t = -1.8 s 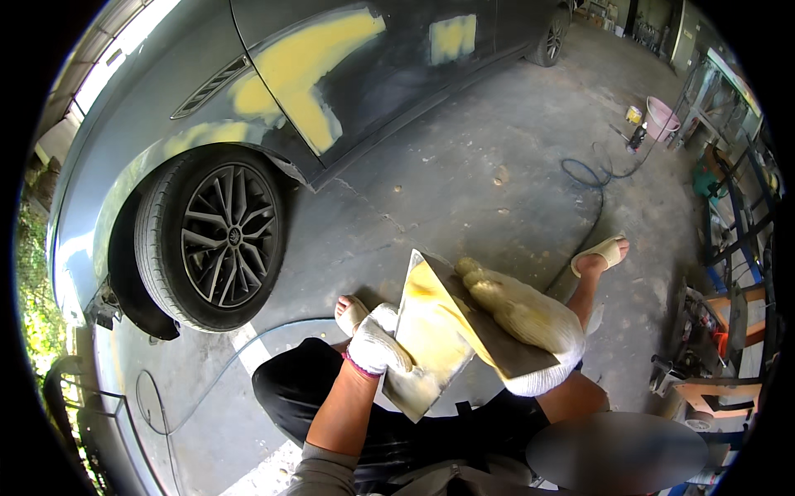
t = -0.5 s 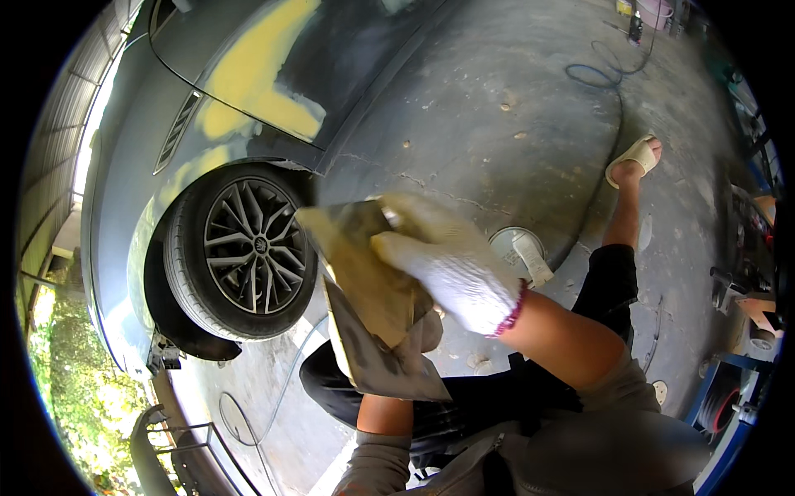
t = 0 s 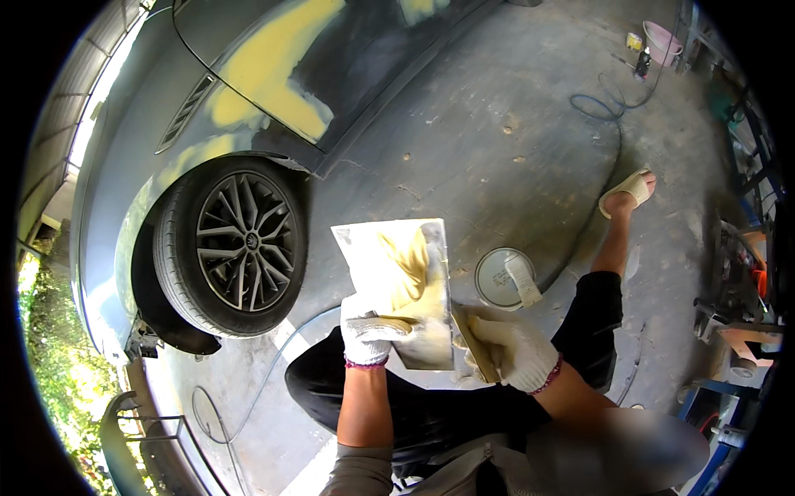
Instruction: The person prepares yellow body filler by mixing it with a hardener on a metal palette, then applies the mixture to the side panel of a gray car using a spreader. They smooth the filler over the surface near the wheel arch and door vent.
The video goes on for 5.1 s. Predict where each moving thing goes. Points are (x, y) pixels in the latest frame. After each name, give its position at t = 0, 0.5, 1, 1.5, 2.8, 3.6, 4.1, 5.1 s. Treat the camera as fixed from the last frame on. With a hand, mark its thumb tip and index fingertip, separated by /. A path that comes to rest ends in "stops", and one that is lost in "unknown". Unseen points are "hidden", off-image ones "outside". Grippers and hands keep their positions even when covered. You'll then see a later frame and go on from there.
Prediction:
long rectangular metal palette: (404, 291) (413, 251) (465, 282) (451, 297) (445, 273) (443, 276) (439, 299) (442, 281)
flat metal filler spreader: (475, 343) (486, 303) (513, 214) (478, 284) (446, 249) (540, 210) (510, 244) (507, 256)
left hand: (382, 296)/(390, 277) (445, 300)/(433, 273) (463, 330)/(467, 288) (456, 308)/(465, 266) (448, 296)/(431, 240) (430, 298)/(430, 261) (402, 300)/(420, 275) (443, 307)/(440, 263)
right hand: (483, 308)/(462, 297) (500, 306)/(510, 279) (526, 223)/(533, 196) (498, 285)/(489, 268) (473, 269)/(454, 255) (570, 216)/(559, 207) (505, 249)/(501, 214) (529, 255)/(522, 242)

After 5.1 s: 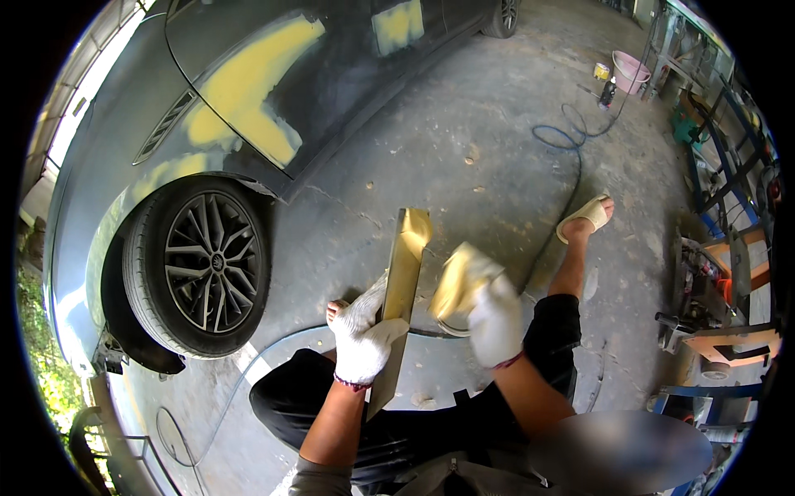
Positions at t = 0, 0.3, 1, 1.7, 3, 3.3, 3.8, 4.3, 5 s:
long rectangular metal palette: (400, 304) (418, 333) (390, 290) (423, 319) (410, 343) (421, 337) (362, 316) (320, 319) (332, 322)
flat metal filler spreader: (462, 280) (453, 247) (435, 297) (457, 295) (437, 304) (489, 238) (428, 304) (434, 349) (488, 260)
lidded metal filler can: (457, 316) (457, 316) (457, 316) (457, 316) (457, 316) (457, 316) (457, 316) (457, 316) (501, 219)
left hand: (401, 328)/(398, 287) (379, 344)/(396, 312) (408, 327)/(387, 295) (417, 340)/(419, 310) (394, 363)/(395, 328) (403, 361)/(403, 329) (334, 336)/(339, 310) (294, 330)/(305, 309) (300, 326)/(313, 310)
right hand: (483, 279)/(477, 267) (477, 283)/(475, 247) (447, 300)/(443, 290) (474, 284)/(476, 252) (450, 316)/(443, 280) (513, 281)/(505, 244) (427, 303)/(424, 300) (435, 335)/(435, 334) (486, 250)/(485, 250)

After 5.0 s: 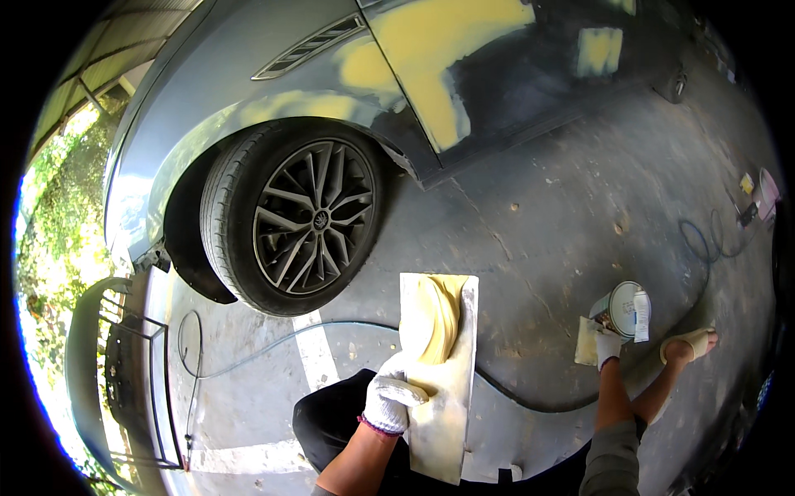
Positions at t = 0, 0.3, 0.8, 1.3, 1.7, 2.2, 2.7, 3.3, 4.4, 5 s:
long rectangular metal palette: (439, 372) (436, 371) (434, 492) outside (267, 342) (293, 303) (288, 217) (287, 215) (280, 210) (277, 210)
flat metal filler spreader: (588, 341) (581, 346) (615, 421) outside (447, 284) (385, 73) (350, 85) (348, 72) (322, 100) (329, 97)
left hand: (401, 362)/(422, 348) (399, 363)/(417, 341) outside/(455, 465) outside/(472, 485) (302, 413)/(287, 346) (333, 278)/(326, 256) (299, 247)/(293, 216) (281, 245)/(294, 227) (275, 221)/(292, 209) (276, 230)/(288, 206)
right hand: (591, 331)/(589, 330) (595, 337)/(590, 330) (612, 440)/(635, 410) outside (446, 289)/(441, 262) (386, 82)/(395, 63) (360, 101)/(364, 77) (357, 83)/(361, 60) (327, 112)/(326, 91) (334, 109)/(312, 99)

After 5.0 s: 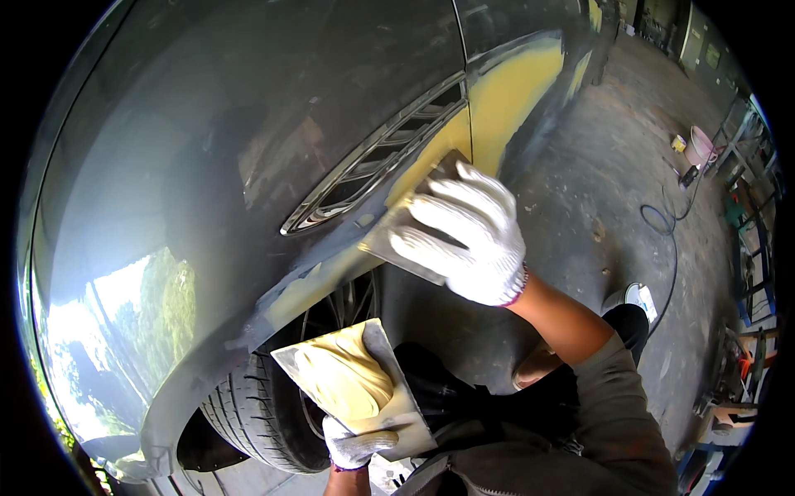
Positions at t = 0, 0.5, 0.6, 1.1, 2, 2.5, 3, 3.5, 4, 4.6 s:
long rectangular metal palette: (360, 394) (367, 390) (371, 389) (367, 388) (412, 314) (320, 365) (315, 373) (333, 381) (348, 373) (356, 369)
flat metal filler spreader: (416, 223) (408, 208) (418, 230) (422, 242) (470, 321) (461, 185) (453, 209) (454, 207) (465, 181) (458, 149)
left hand: (397, 431)/(362, 376) (398, 423)/(366, 373) (397, 424)/(367, 374) (397, 430)/(367, 379) (433, 383)/(420, 345) (381, 426)/(349, 385) (332, 408)/(316, 380) (349, 406)/(329, 379) (362, 404)/(348, 380) (378, 409)/(358, 379)
right hand: (421, 241)/(393, 235) (421, 228)/(399, 219) (426, 243)/(406, 235) (426, 250)/(427, 233) (474, 344)/(458, 332) (459, 212)/(473, 181) (456, 227)/(469, 199) (463, 227)/(473, 197) (464, 211)/(478, 175) (458, 183)/(471, 144)

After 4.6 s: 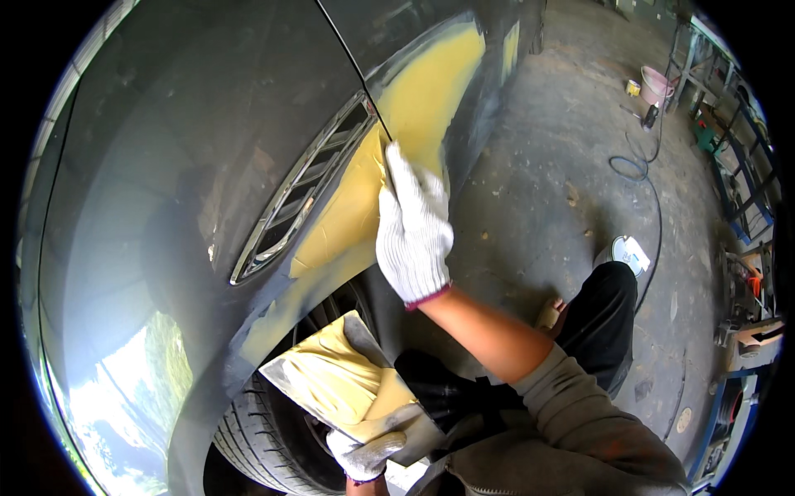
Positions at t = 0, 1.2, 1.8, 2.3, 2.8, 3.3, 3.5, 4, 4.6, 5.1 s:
long rectangular metal palette: (354, 391) (350, 403) (350, 403) (354, 406) (352, 405) (346, 410) (344, 410) (342, 412) (346, 404) (352, 402)
flat metal filler spreader: (386, 164) (367, 225) (397, 195) (399, 148) (380, 170) (384, 190) (364, 263) (376, 244) (406, 239) (407, 205)
left hand: (383, 423)/(358, 399) (394, 437)/(350, 393) (397, 442)/(350, 401) (380, 431)/(342, 399) (373, 429)/(344, 401) (361, 433)/(334, 404) (372, 436)/(333, 404) (375, 437)/(335, 404) (384, 437)/(342, 401) (391, 440)/(349, 401)
right hand: (396, 196)/(396, 155) (387, 235)/(357, 234) (409, 213)/(405, 184) (410, 174)/(415, 139) (387, 197)/(388, 159) (393, 225)/(394, 191) (369, 269)/(365, 249) (376, 259)/(378, 234) (416, 254)/(417, 229) (410, 229)/(419, 198)

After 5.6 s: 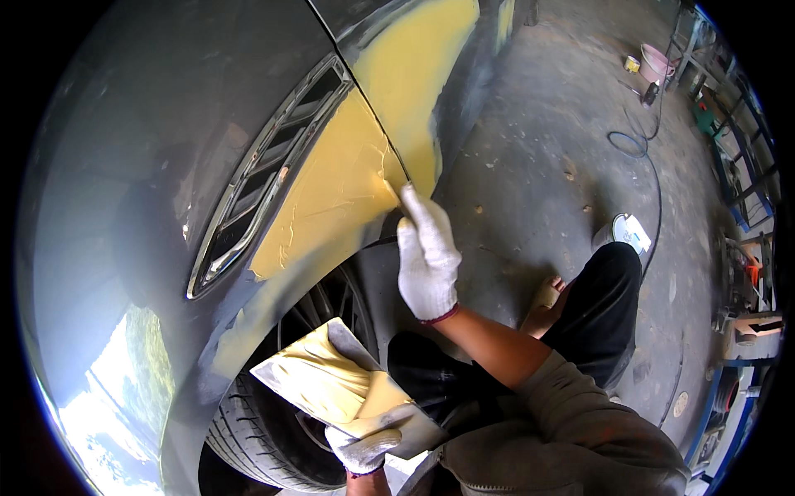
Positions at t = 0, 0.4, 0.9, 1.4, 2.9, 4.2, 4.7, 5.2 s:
long rectangular metal palette: (348, 391) (350, 391) (405, 360) (410, 368) (503, 259) (513, 208) (443, 232) (461, 233)
flat metal filler spreader: (396, 198) (402, 211) (439, 224) (417, 322) (539, 202) (509, 248) (604, 220) (629, 252)
left hand: (396, 435)/(354, 389) (393, 433)/(355, 389) (409, 394)/(405, 358) (418, 368)/(428, 330) (507, 322)/(496, 286) (526, 238)/(513, 200) (456, 258)/(441, 232) (462, 256)/(450, 225)
right hand: (409, 221)/(414, 186) (408, 232)/(413, 199) (453, 254)/(449, 220) (456, 321)/(419, 292) (546, 212)/(543, 187) (520, 234)/(503, 228) (614, 223)/(605, 209) (639, 257)/(640, 254)

